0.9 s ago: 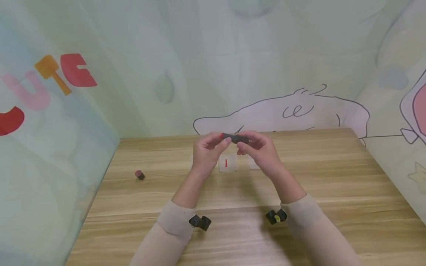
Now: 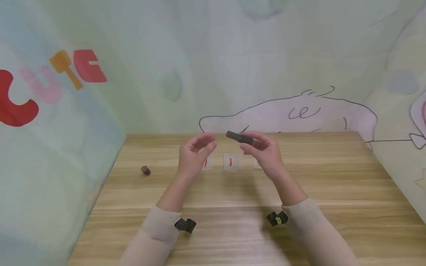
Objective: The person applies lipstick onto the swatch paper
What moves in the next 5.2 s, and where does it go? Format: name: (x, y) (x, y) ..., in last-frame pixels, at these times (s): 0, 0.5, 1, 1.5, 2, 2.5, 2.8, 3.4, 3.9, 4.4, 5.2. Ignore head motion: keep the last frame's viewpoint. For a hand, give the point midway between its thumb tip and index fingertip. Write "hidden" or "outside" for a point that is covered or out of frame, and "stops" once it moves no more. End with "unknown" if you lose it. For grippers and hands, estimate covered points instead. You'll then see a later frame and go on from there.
black lipstick tube: (240, 137) (243, 136) (244, 136) (245, 136) (247, 138) (246, 142) (243, 144) (238, 147) (240, 148) (245, 149) hidden
small dark lipstick cap: (145, 171) (145, 171) (145, 171) (145, 172) (168, 155) (202, 147) (213, 147) (222, 150) (228, 149) (236, 150) hidden
left hand: (207, 139) (155, 145) (136, 158) (143, 170) (167, 155) (200, 149) (209, 149) (217, 152) (223, 152) (230, 151) unknown
right hand: (233, 141) (237, 139) (238, 139) (239, 140) (240, 140) (240, 143) (236, 145) (230, 149) (230, 150) (236, 151) unknown

